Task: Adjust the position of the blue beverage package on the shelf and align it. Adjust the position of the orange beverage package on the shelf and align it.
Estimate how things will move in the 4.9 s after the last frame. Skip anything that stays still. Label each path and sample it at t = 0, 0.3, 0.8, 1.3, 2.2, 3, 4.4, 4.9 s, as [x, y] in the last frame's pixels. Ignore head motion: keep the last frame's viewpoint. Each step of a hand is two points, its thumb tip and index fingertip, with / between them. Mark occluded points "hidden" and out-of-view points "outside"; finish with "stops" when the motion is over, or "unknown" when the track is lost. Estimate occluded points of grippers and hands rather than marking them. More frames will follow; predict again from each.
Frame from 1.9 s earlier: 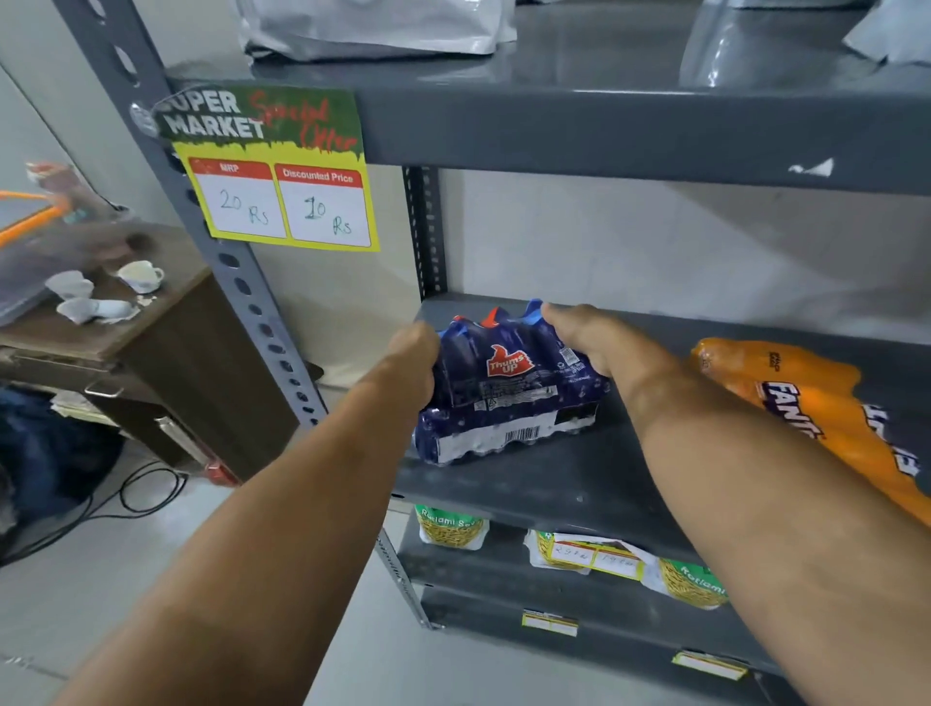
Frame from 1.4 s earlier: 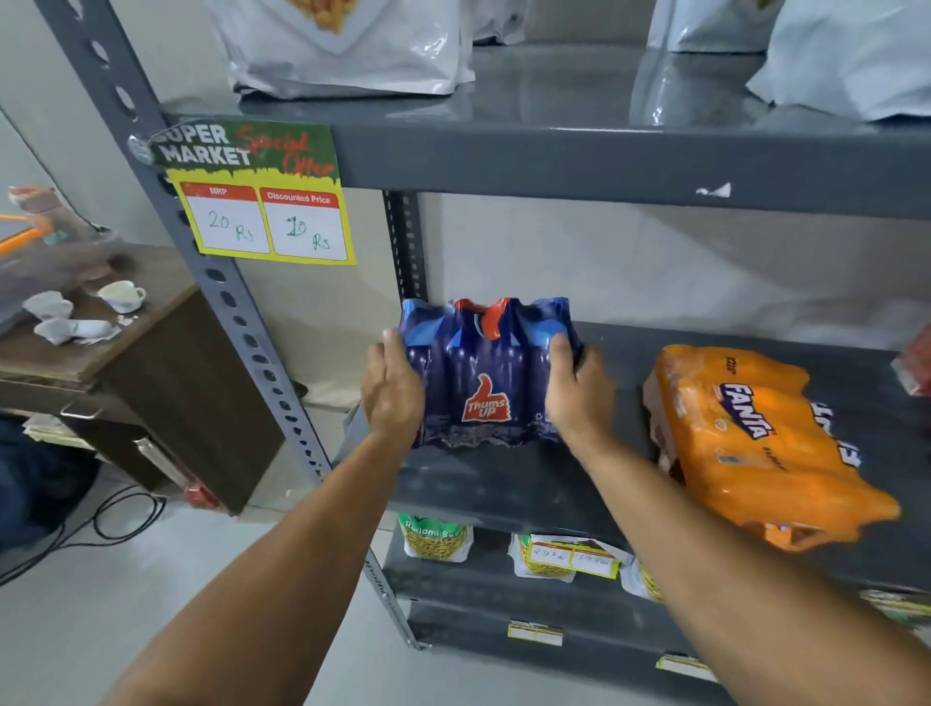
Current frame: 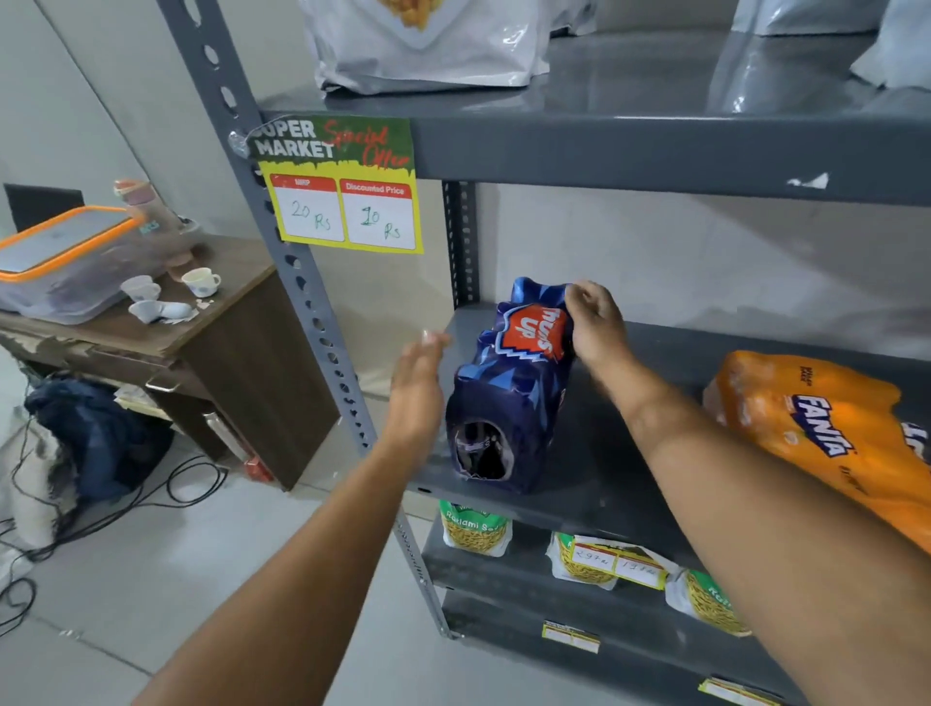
blue Thums Up bottle pack: [512, 381] [511, 381] [519, 383] [522, 376] [512, 396] [455, 393] stops
orange Fanta bottle pack: [829, 434] [829, 434] [829, 434] [829, 434] [829, 434] [862, 480] [846, 447] [861, 454]
left hand: [432, 331]/[459, 340] [518, 274]/[519, 282] [454, 300]/[460, 314] [418, 339]/[462, 358] [411, 368]/[429, 374] [810, 435]/[748, 420] [868, 507]/[803, 435] [726, 391]/[764, 421]
right hand: [567, 285]/[566, 288] [509, 389]/[515, 367] [587, 357]/[575, 339] [618, 352]/[580, 352] [608, 372]/[578, 376] [921, 473]/[905, 487] [821, 321]/[797, 315] outside

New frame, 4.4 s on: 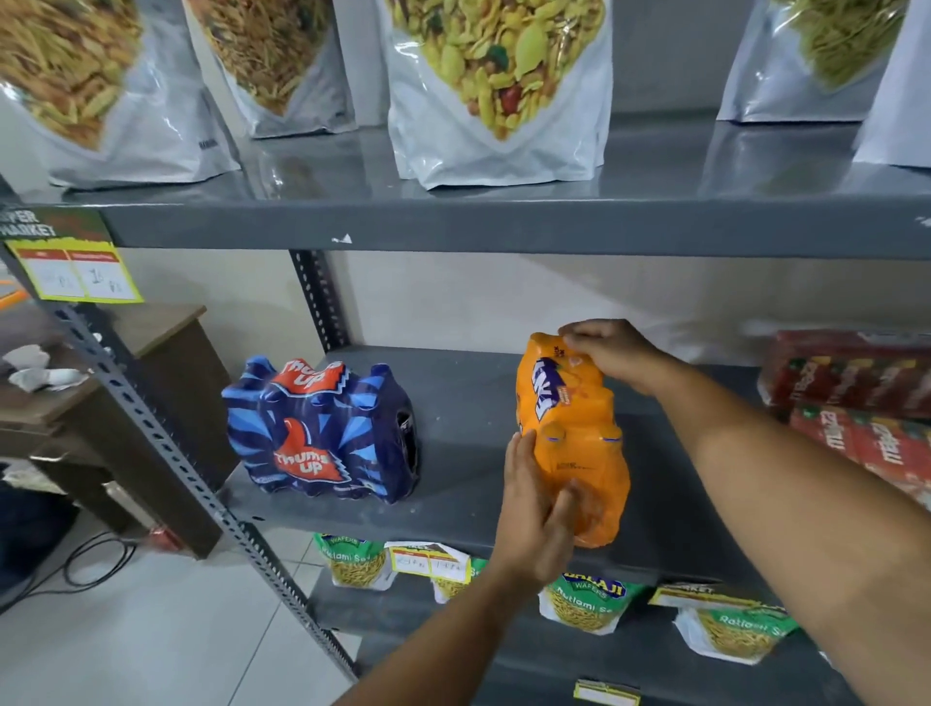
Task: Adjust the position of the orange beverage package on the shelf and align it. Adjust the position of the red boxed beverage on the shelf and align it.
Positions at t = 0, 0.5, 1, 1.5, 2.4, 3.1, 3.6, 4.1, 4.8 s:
orange Fanta bottle pack: [572, 434] [583, 438] [588, 441] [582, 456] stops
red Maaza carton pack: [873, 451] [873, 451] [873, 451] [873, 451] [873, 451] [892, 481] [904, 476] outside outside
left hand: [574, 479]/[542, 427] [500, 399]/[518, 420] [495, 395]/[502, 404] [480, 406]/[515, 422] [840, 369]/[792, 327] [832, 414]/[819, 447] [829, 435]/[809, 440] [809, 453]/[798, 466] [897, 448]/[875, 443]
right hand: [564, 336]/[559, 333] [673, 379]/[672, 381] [667, 371]/[631, 388] [668, 398]/[642, 398] [925, 398]/[923, 384] outside outside outside outside

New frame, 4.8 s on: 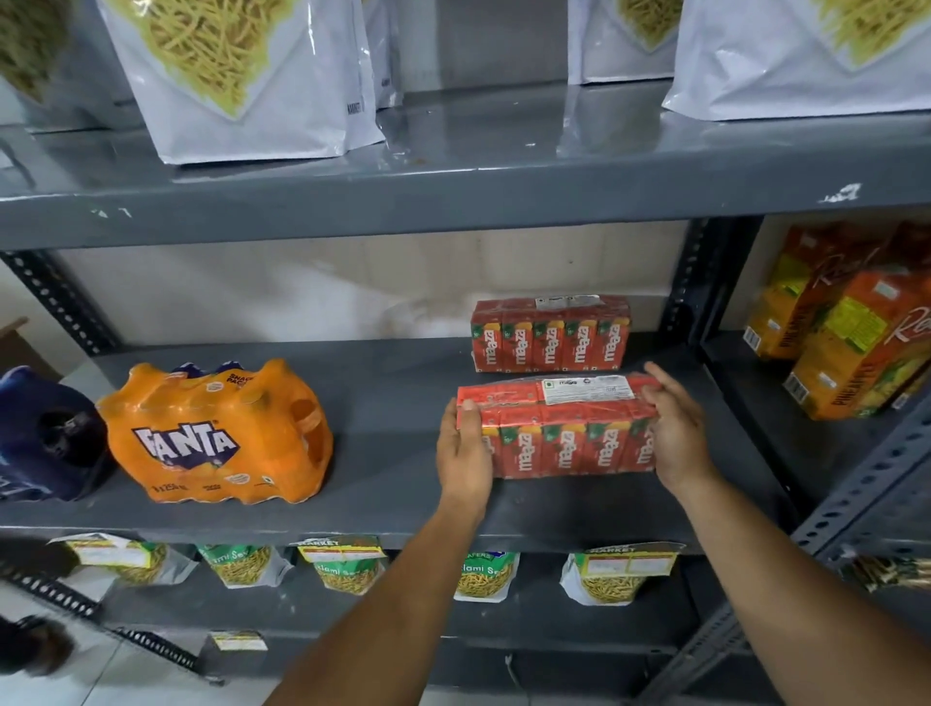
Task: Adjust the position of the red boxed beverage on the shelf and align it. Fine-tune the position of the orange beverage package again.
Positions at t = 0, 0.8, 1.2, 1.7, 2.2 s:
red Maaza carton pack: [559, 426] [566, 444] stops
left hand: [468, 400]/[477, 398] [476, 422]/[492, 424] [474, 420]/[484, 421] [88, 403]/[79, 377] [92, 404]/[142, 431]
right hand: [645, 392]/[646, 369] [662, 413]/[659, 386] [662, 409]/[661, 385] [314, 418]/[333, 372] [252, 405]/[281, 374]

